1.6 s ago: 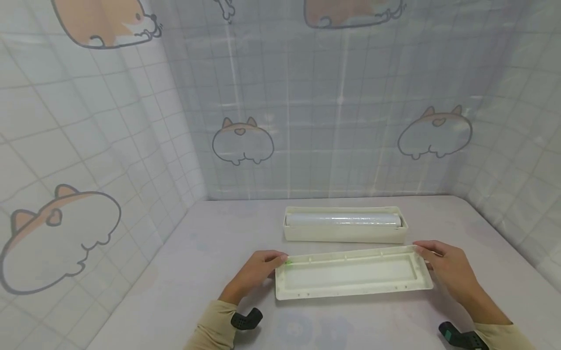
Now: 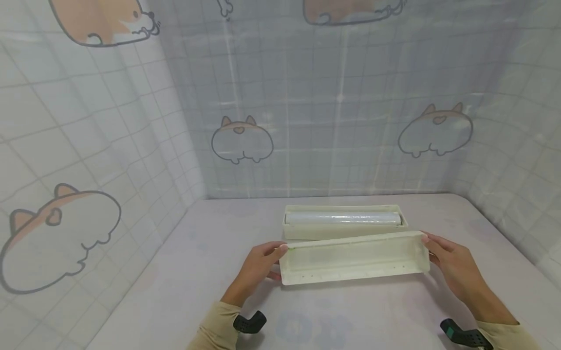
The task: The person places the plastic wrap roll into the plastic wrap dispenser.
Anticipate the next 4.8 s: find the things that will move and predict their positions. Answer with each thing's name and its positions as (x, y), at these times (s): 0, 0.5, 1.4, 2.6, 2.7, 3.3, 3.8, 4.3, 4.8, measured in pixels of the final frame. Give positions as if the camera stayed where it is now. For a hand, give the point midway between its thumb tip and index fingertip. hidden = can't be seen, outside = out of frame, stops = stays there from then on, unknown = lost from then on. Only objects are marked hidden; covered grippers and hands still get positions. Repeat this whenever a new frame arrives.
white plastic wrap dispenser lid: (354, 259) (355, 252) (356, 246) (354, 237) (353, 236) (352, 233) (351, 228) (350, 224) (349, 220)
left hand: (281, 248) (280, 247) (278, 245) (278, 240) (278, 238) (278, 235) (279, 232) (278, 228) (279, 222)
right hand: (418, 238) (420, 234) (423, 234) (420, 232) (420, 232) (415, 230) (415, 225) (411, 226) (409, 221)

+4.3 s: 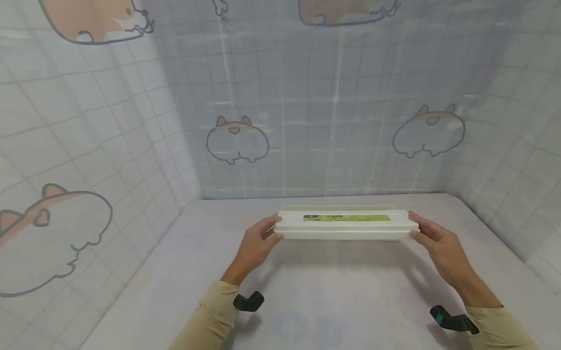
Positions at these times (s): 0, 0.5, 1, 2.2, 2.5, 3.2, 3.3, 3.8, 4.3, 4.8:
white plastic wrap dispenser lid: (345, 224) (344, 220) (342, 216) stops
right hand: (405, 225) (404, 220) (398, 217) (392, 214) stops

